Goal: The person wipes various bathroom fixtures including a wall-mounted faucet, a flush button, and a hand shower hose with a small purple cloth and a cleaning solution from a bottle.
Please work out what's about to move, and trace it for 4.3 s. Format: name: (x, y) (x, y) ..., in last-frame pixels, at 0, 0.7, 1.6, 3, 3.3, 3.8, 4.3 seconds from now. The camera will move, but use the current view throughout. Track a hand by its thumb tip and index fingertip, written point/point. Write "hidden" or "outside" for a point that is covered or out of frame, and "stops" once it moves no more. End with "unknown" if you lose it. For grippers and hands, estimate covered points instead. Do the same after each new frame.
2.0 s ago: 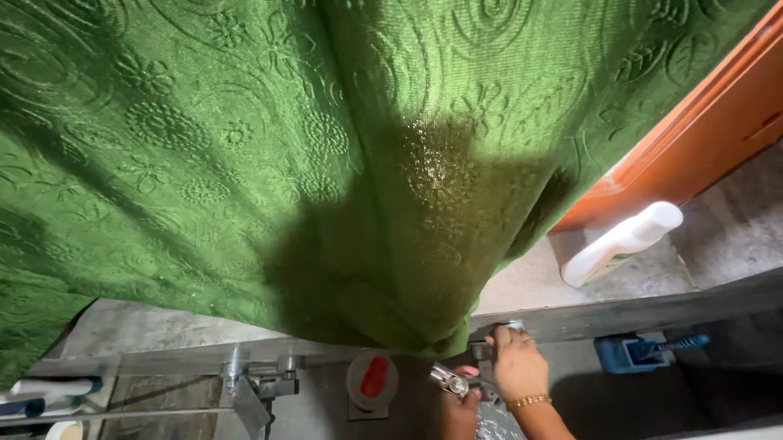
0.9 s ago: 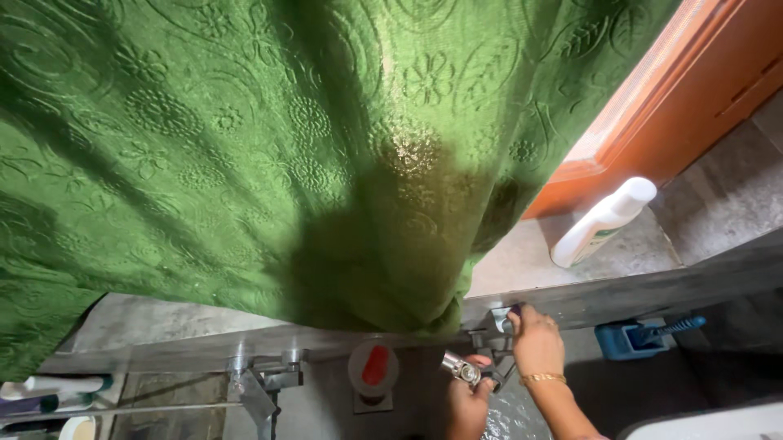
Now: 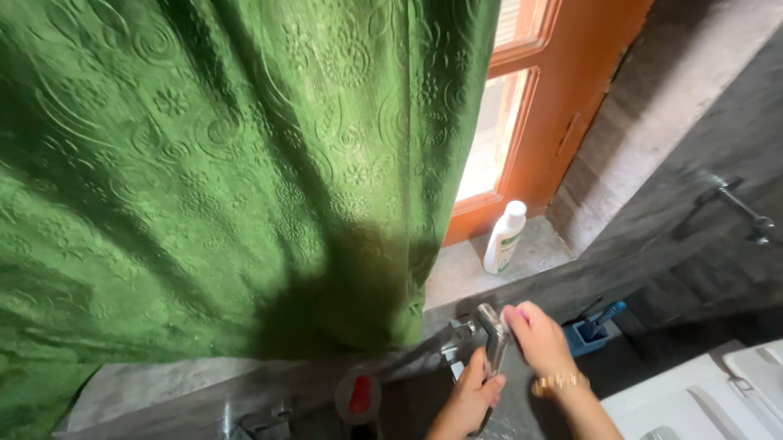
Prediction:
white bottle with green label: (504, 241) (504, 241) (504, 241) (504, 241) (509, 212) (549, 315) (492, 386)
white bottle cap: (515, 211) (515, 211) (515, 211) (515, 211) (526, 191) (608, 300) hidden
small purple scrub brush: (514, 317) (519, 316) (564, 359) (581, 333) (586, 327) (588, 287) (506, 343)
chrome hand sprayer with hose: (494, 339) (512, 338) (458, 313) stops
left hand: (506, 379)/(493, 370) (475, 327)/(532, 347) (461, 320)/(471, 312) (517, 247)/(470, 224) (514, 226)/(506, 202) (551, 335)/(537, 306) (498, 407)/(488, 375)
right hand: (505, 311)/(511, 326) (516, 332)/(522, 331) (559, 356)/(561, 361) (578, 318)/(573, 326) (584, 311)/(577, 318) (561, 281)/(597, 299) (506, 379)/(517, 349)

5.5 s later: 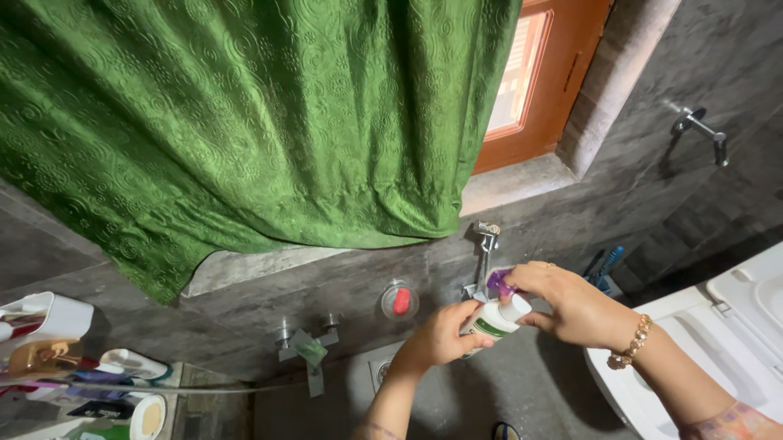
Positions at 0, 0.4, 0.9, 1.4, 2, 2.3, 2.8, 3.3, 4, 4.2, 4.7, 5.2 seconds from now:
white bottle with green label: (492, 324) (485, 320) (475, 345) (474, 335) (475, 303) (483, 303) (480, 280) (465, 260) (467, 257) (465, 254) (462, 245) (463, 244)
white bottle cap: (517, 307) (519, 301) (523, 306) (521, 293) (504, 271) (501, 281) hidden hidden hidden hidden hidden hidden
small purple scrub brush: (499, 284) (507, 275) (509, 284) (507, 274) (516, 248) (506, 253) (537, 262) (527, 270) (523, 270) (523, 266) (523, 260) (521, 247)
left hand: (491, 344)/(490, 314) (491, 341)/(489, 306) (474, 353)/(490, 332) (477, 343)/(492, 322) (464, 312)/(490, 264) (473, 298)/(490, 271) (482, 300)/(474, 270) (477, 277)/(474, 251) (485, 268)/(486, 243) (485, 266)/(486, 242) (482, 255)/(482, 231) (481, 253)/(483, 230)
right hand: (520, 324)/(505, 282) (509, 319)/(513, 281) (530, 327)/(515, 293) (500, 308)/(516, 279) (502, 291)/(503, 257) (496, 294)/(510, 253) (559, 232)/(543, 250) (546, 243)/(534, 260) (535, 244)/(532, 260) (534, 240)/(532, 256) (534, 231)/(529, 251) (529, 217)/(525, 237)

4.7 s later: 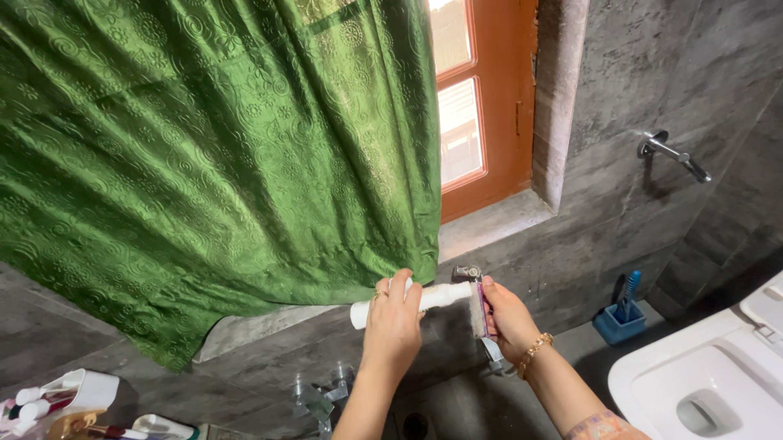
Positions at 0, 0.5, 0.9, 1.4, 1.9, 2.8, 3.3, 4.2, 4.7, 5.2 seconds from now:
white bottle with green label: (410, 303) (413, 302) (415, 290) (426, 295) (455, 283) (452, 292) (484, 208) (489, 216) (482, 205) (479, 205)
white bottle cap: hidden hidden hidden hidden hidden hidden (501, 230) (482, 174) stops
small purple scrub brush: (480, 309) (480, 295) (480, 295) (490, 284) (484, 232) (476, 289) (501, 217) hidden hidden (531, 238)
left hand: (422, 313)/(418, 289) (425, 310)/(422, 287) (415, 299)/(424, 275) (443, 305)/(437, 280) (466, 291)/(446, 275) (458, 285)/(446, 270) (490, 207)/(482, 192) (490, 175)/(481, 168) (481, 181)/(483, 160) (488, 212)/(461, 180)
right hand: (487, 279)/(484, 300) (483, 264)/(482, 285) (487, 266)/(487, 288) (494, 253)/(489, 272) (483, 218)/(482, 227) (477, 288)/(476, 290) (478, 233)/(485, 211) (484, 225)/(491, 208) (475, 219)/(484, 199) (518, 250)/(530, 237)

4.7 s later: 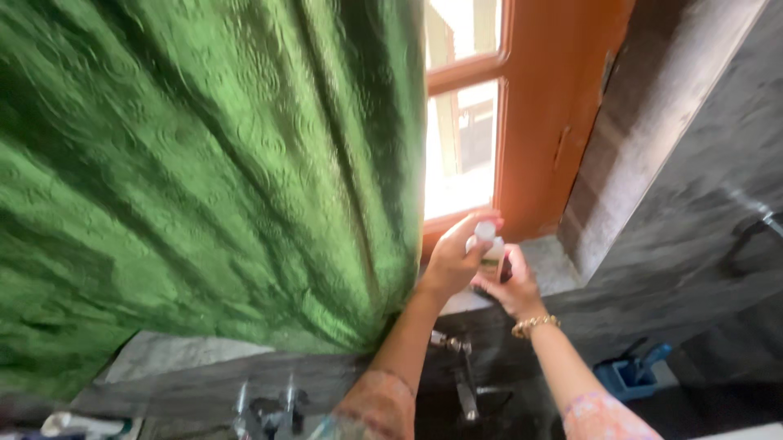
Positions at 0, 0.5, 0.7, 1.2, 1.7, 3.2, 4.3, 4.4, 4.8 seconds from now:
small purple scrub brush: hidden (544, 322) (523, 382) (451, 416) (434, 417) outside outside outside outside
left hand: (485, 245)/(494, 217) (484, 297)/(453, 245) (437, 387)/(428, 351) outside outside outside outside outside/(396, 438) outside/(407, 434)
right hand: (474, 280)/(492, 255) (523, 335)/(543, 319) (520, 380)/(526, 369) (451, 417)/(455, 407) (435, 427)/(440, 414) outside outside outside outside/(413, 437)

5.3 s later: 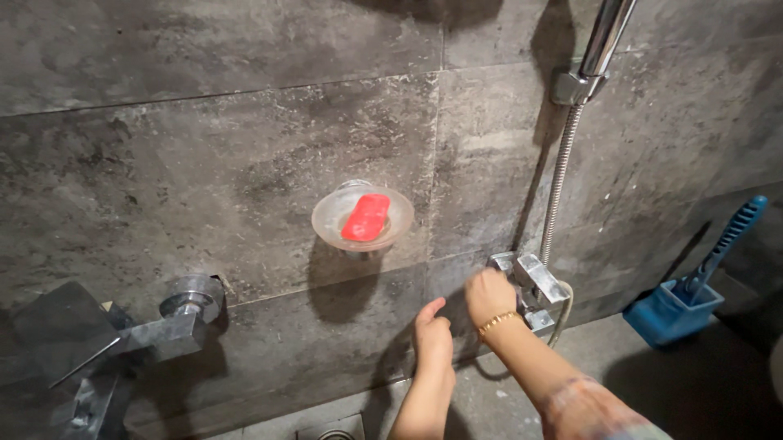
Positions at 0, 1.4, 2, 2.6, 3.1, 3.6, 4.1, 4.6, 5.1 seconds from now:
small purple scrub brush: hidden hidden (520, 236) (523, 261) hidden hidden hidden (576, 321) (565, 304)
left hand: (446, 325)/(444, 301) (441, 320)/(445, 304) (455, 327)/(460, 309) (458, 325)/(464, 312) (458, 323)/(463, 310) (457, 321)/(463, 307) (448, 317)/(454, 306) (458, 315)/(466, 308) (465, 327)/(471, 320)
right hand: (479, 282)/(481, 285) (480, 283)/(487, 280) (519, 244)/(518, 236) (524, 267)/(526, 261) (497, 296)/(497, 295) (501, 285)/(499, 281) (520, 273)/(518, 269) (571, 321)/(574, 315) (577, 290)/(562, 290)

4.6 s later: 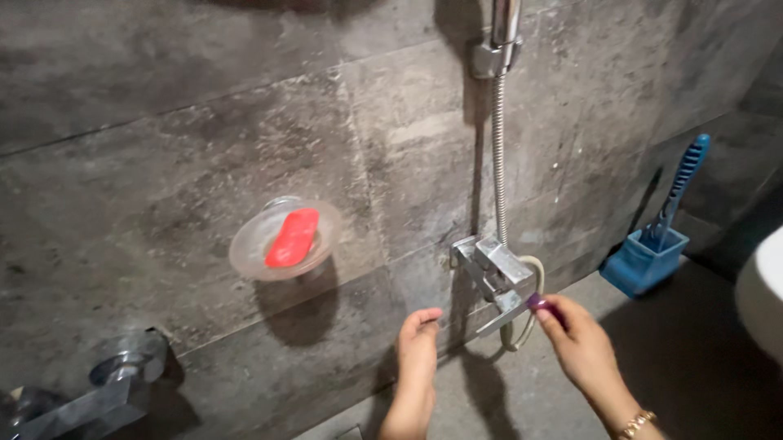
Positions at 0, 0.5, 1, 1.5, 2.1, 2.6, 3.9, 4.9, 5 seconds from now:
small purple scrub brush: (542, 306) (533, 289) (506, 283) (499, 280) (501, 207) (480, 243) (501, 254) (509, 234) (509, 232)
chrome hand sprayer with hose: (504, 24) (504, 24) (504, 24) (504, 24) (531, 102) (557, 115) (525, 145) (516, 164) (518, 165)
left hand: (432, 321)/(438, 312) (441, 331)/(447, 323) (431, 340)/(436, 332) (437, 344)/(443, 333) (501, 180)/(487, 177) (518, 279)/(520, 279) (510, 314)/(515, 312) (514, 327)/(519, 321) (512, 328)/(517, 323)
right hand: (537, 307)/(540, 299) (541, 273)/(527, 275) (498, 290)/(489, 276) (504, 295)/(502, 280) (500, 207)/(501, 214) (481, 244)/(485, 241) (499, 264)/(507, 259) (505, 223)/(509, 227) (509, 223)/(510, 229)

